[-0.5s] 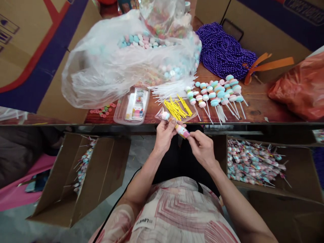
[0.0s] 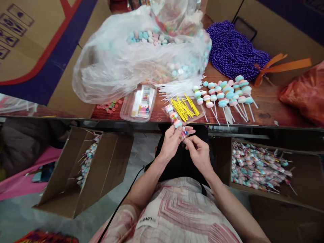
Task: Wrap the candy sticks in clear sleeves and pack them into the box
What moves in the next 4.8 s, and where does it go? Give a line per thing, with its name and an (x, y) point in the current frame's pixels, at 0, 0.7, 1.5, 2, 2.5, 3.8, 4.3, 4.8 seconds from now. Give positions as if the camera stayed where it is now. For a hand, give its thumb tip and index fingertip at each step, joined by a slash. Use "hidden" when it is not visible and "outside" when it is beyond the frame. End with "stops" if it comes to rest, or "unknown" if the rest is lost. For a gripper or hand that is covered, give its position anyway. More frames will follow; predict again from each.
pastel candy stick: (176, 119) (150, 117) (165, 109) (182, 111) (188, 113) (188, 117) (187, 156) (214, 128)
clear printed sleeve: (176, 119) (150, 117) (165, 109) (182, 111) (188, 113) (188, 117) (187, 156) (214, 128)
yellow twist tie: hidden hidden hidden (175, 124) (184, 127) (187, 132) (197, 135) (207, 146)
left hand: (184, 125)/(185, 125) (159, 127)/(165, 124) (167, 119)/(167, 123) (177, 123)/(173, 124) (183, 125)/(180, 129) (189, 131)/(183, 133) (179, 127)/(194, 143) (212, 146)/(217, 150)
right hand: (186, 140)/(186, 147) (173, 128)/(175, 136) (192, 107)/(193, 108) (179, 125)/(181, 130) (184, 128)/(185, 133) (190, 135)/(184, 134) (200, 137)/(198, 143) (204, 153)/(201, 152)

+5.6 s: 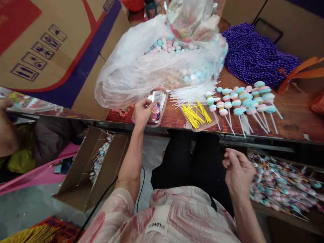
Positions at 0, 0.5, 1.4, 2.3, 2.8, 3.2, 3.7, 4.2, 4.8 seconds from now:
clear printed sleeve: (156, 108) (192, 137) (194, 141) (195, 139) (186, 133) (179, 130) (188, 122) (193, 125) (185, 119)
round blue candy: (219, 90) (219, 90) (219, 90) (219, 90) (219, 90) (216, 96) (211, 107) (205, 120) (193, 111)
left hand: (155, 104)/(154, 106) (191, 135)/(187, 139) (201, 137)/(194, 137) (194, 135)/(192, 137) (186, 126)/(181, 130) (179, 121)/(179, 123) (199, 108)/(197, 106) (209, 120)/(204, 116) (199, 110)/(193, 106)
right hand: (229, 152)/(228, 150) (198, 137)/(199, 139) (213, 142)/(210, 149) (210, 138)/(209, 150) (225, 115)/(223, 125) (219, 87)/(215, 91) (215, 105)/(215, 103) (221, 118)/(220, 118) (233, 120)/(229, 123)

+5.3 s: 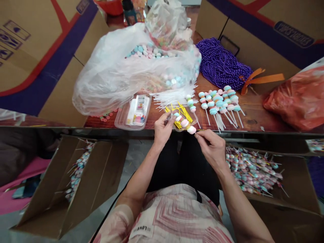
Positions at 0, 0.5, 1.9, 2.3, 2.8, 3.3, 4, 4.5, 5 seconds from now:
clear printed sleeve: (168, 119) (172, 122) (164, 126) (163, 127) (169, 130) (167, 134) (166, 135) (160, 131) (161, 131)
pastel candy stick: (185, 124) (182, 126) (188, 120) (187, 118) (193, 118) (183, 126) (180, 130) (195, 128) (187, 139)
round blue candy: (176, 116) hidden (184, 110) (185, 107) (194, 107) (181, 117) (176, 122) (195, 119) (180, 133)
left hand: (177, 116)/(176, 112) (175, 121)/(178, 115) (159, 118)/(169, 116) (161, 121)/(169, 121) (166, 127)/(169, 127) (162, 130)/(163, 132) (161, 131)/(162, 134) (152, 126)/(153, 131) (153, 124)/(154, 130)
right hand: (197, 134)/(194, 137) (193, 137)/(191, 140) (190, 135)/(189, 138) (179, 133)/(180, 133) (180, 133)/(180, 133) (174, 144)/(174, 137) (171, 142)/(172, 138) (187, 142)/(186, 144) (195, 149)/(192, 154)

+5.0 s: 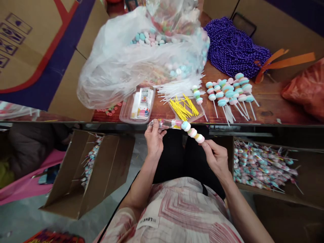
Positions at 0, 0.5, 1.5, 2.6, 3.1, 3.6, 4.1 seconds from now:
clear printed sleeve: (166, 124) (169, 128) (167, 122) (168, 121) (167, 126) (174, 126) (169, 126)
pastel candy stick: (193, 133) (188, 137) (179, 135) (175, 127) (175, 133) (176, 128) (169, 125)
round blue candy: (186, 126) (180, 132) (173, 128) (169, 120) (170, 127) (171, 120) (164, 116)
left hand: (158, 118)/(159, 123) (163, 121)/(163, 124) (174, 125)/(174, 124) (180, 128)/(180, 127) (167, 120)/(167, 121) (180, 130)/(179, 128) (177, 130)/(177, 128)
right hand: (202, 143)/(199, 149) (200, 146)/(200, 153) (186, 143)/(184, 150) (181, 138)/(180, 145) (182, 142)/(182, 152) (181, 137)/(181, 149) (179, 144)/(179, 151)

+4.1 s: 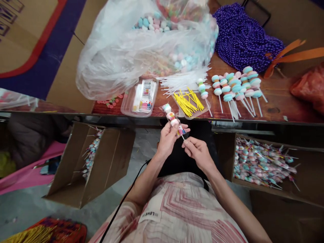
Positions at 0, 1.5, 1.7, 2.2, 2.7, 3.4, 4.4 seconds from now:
clear printed sleeve: (173, 119) (162, 106) (164, 104) (171, 104) (174, 105) (189, 111) (195, 117)
pastel candy stick: (173, 119) (162, 106) (164, 104) (171, 104) (174, 105) (189, 111) (195, 117)
round blue candy: (168, 109) (163, 97) (165, 95) (172, 94) (176, 94) (194, 103) (200, 109)
yellow twist tie: hidden hidden (190, 92) (200, 85) (184, 112) (176, 118) (194, 133)
left hand: (180, 124)/(181, 123) (164, 117)/(163, 121) (165, 115)/(163, 117) (173, 114)/(167, 117) (179, 116)/(171, 116) (184, 119)/(179, 124) (194, 130)/(190, 130)
right hand: (182, 138)/(182, 146) (191, 100)/(191, 102) (197, 97)/(195, 100) (208, 94)/(204, 97) (189, 115)/(189, 119) (183, 125)/(185, 127) (200, 130)/(198, 135)

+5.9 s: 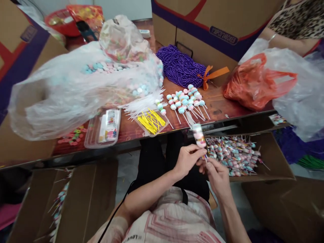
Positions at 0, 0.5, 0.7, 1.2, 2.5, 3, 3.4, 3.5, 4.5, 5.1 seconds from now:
clear printed sleeve: hidden hidden (107, 119) (106, 125) (142, 137) (143, 138) (143, 135) (141, 133) (135, 131) (137, 131)
pastel candy stick: (171, 102) (171, 102) (171, 102) (171, 102) (171, 102) (171, 102) (171, 102) (171, 102) (161, 130) (164, 131)
left hand: (208, 150)/(207, 154) (163, 135)/(167, 134) (113, 124)/(113, 120) (109, 119)/(107, 123) (147, 136)/(145, 137) (144, 135)/(144, 137) (140, 130)/(141, 134) (137, 129)/(139, 134) (130, 125)/(133, 131) (133, 126)/(134, 130)
right hand: (205, 162)/(199, 164) (200, 144)/(198, 143) (178, 132)/(177, 130) (149, 139)/(146, 138) (157, 135)/(159, 145) (157, 134)/(158, 140) (160, 125)/(164, 136) (165, 120)/(167, 131) (178, 138)/(176, 139) (181, 138)/(178, 140)

